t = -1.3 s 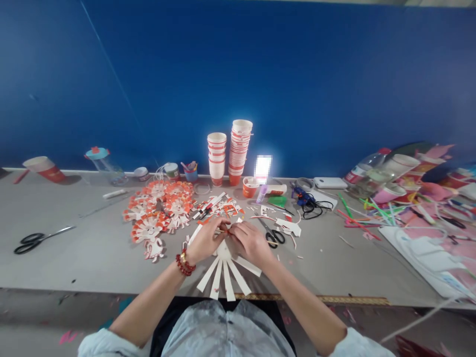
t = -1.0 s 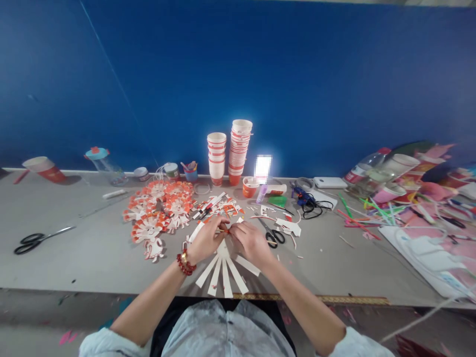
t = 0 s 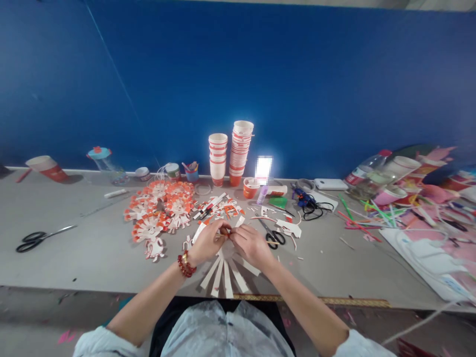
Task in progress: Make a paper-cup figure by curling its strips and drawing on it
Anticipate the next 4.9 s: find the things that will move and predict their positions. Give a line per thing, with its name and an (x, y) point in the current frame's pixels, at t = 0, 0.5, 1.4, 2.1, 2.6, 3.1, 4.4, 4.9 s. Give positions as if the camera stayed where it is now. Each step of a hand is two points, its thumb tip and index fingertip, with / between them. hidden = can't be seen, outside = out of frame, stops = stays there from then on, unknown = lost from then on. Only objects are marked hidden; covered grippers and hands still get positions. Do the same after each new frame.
paper cup cut into radial strips: (224, 254) (222, 254) (219, 247) (224, 251) (224, 253) (223, 244) stops
thin wooden stick: (231, 234) (231, 237) (253, 220) (258, 220) (248, 218) (235, 216) stops
left hand: (223, 236)/(231, 230) (224, 237)/(228, 234) (217, 230)/(220, 232) (224, 243)/(227, 234) (235, 230)/(233, 227) (235, 218)/(233, 215) (234, 215)/(236, 218) (234, 213)/(233, 221)
right hand: (232, 239)/(229, 241) (233, 241)/(230, 241) (261, 226)/(256, 226) (261, 226)/(259, 228) (248, 220)/(244, 219) (240, 217)/(236, 218) (240, 218)/(232, 216) (238, 220)/(231, 221)

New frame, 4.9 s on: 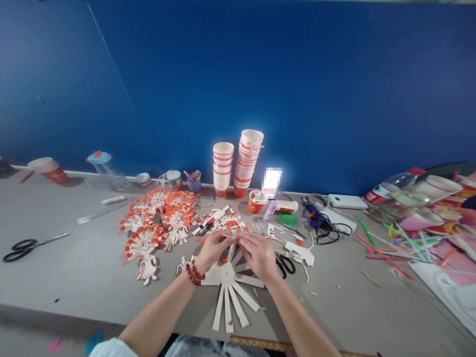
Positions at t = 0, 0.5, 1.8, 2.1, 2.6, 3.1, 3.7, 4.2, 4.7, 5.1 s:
left hand: (238, 236)/(237, 242) (238, 239)/(238, 243) (239, 242)/(237, 245) (240, 241)/(235, 246) (237, 243)/(235, 245) (236, 243)/(234, 247) (239, 243)/(233, 246) stops
right hand: (243, 243)/(234, 243) (242, 243)/(236, 241) (244, 245)/(239, 246) (243, 245)/(239, 249) (241, 245)/(238, 247) (242, 246)/(237, 247) (242, 245)/(240, 249) stops

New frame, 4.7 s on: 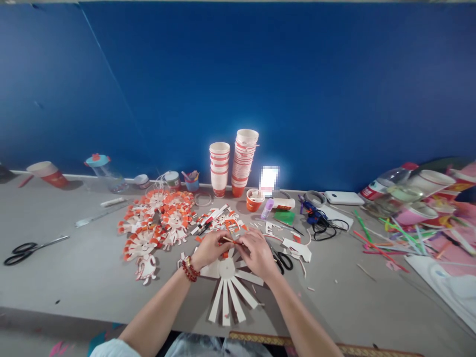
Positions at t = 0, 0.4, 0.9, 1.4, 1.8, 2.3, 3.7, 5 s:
left hand: (234, 243)/(233, 245) (234, 244)/(232, 245) (234, 246)/(229, 247) (234, 246)/(229, 246) (233, 248)/(230, 248) (231, 248)/(232, 240) (226, 250)/(233, 243) (223, 251)/(237, 236)
right hand: (238, 244)/(239, 248) (238, 245)/(237, 248) (237, 246)/(237, 251) (236, 246)/(237, 250) (237, 248)/(238, 253) (235, 247)/(235, 250) (236, 248)/(235, 252) (236, 254)/(232, 255)

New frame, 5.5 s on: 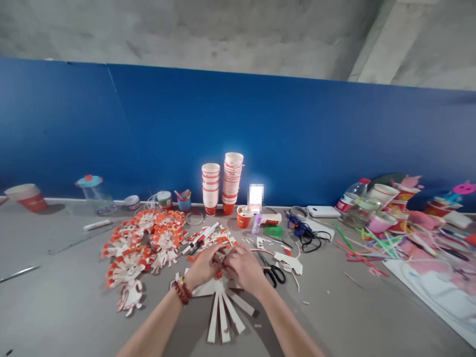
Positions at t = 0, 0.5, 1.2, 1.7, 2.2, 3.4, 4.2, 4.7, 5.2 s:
paper cup cut into radial strips: (218, 286) (217, 274) (212, 274) (216, 291) (218, 289) (218, 293) (218, 297) stops
thin wooden stick: (225, 257) (237, 254) (257, 244) (243, 243) (229, 251) (224, 254) stops
left hand: (221, 264)/(229, 246) (219, 255)/(225, 248) (218, 254)/(222, 249) (233, 267)/(231, 259) (226, 256)/(225, 257) (226, 253)/(230, 259) (225, 252)/(224, 256) (226, 253)/(223, 257) (225, 253)/(222, 261)
right hand: (228, 266)/(224, 265) (239, 261)/(235, 251) (260, 244)/(259, 247) (244, 246)/(240, 245) (236, 254)/(228, 252) (231, 256)/(223, 253) (230, 255)/(228, 257) (230, 257)/(228, 260) (229, 257)/(226, 264)

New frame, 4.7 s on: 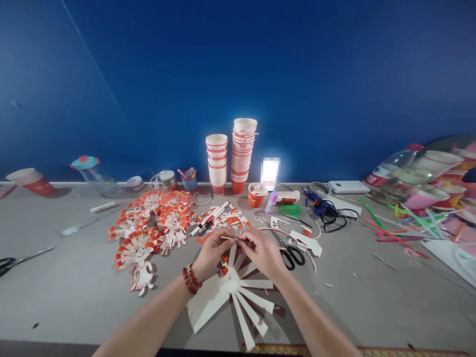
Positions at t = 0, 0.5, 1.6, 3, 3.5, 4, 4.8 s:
left hand: (239, 239)/(235, 241) (237, 238)/(234, 246) (237, 243)/(234, 247) (236, 246)/(232, 248) stops

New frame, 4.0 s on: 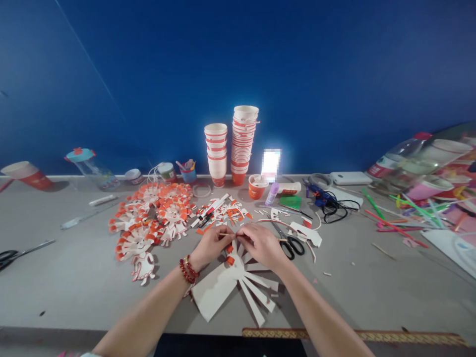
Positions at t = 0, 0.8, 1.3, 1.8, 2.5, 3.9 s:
paper cup cut into radial strips: (236, 270) (233, 266) (233, 264) (234, 264) (234, 263) (229, 250)
thin wooden stick: (236, 234) (235, 236) (235, 237) (236, 237) (237, 238) (269, 211)
left hand: (237, 234)/(233, 242) (238, 237)/(233, 242) (237, 238)/(233, 241) (238, 238)/(233, 232) (237, 239)/(234, 231) (230, 229)/(229, 227)
right hand: (241, 237)/(240, 241) (239, 240)/(238, 242) (240, 238)/(238, 239) (238, 237)/(237, 239) (238, 241)/(236, 242) (274, 214)/(266, 210)

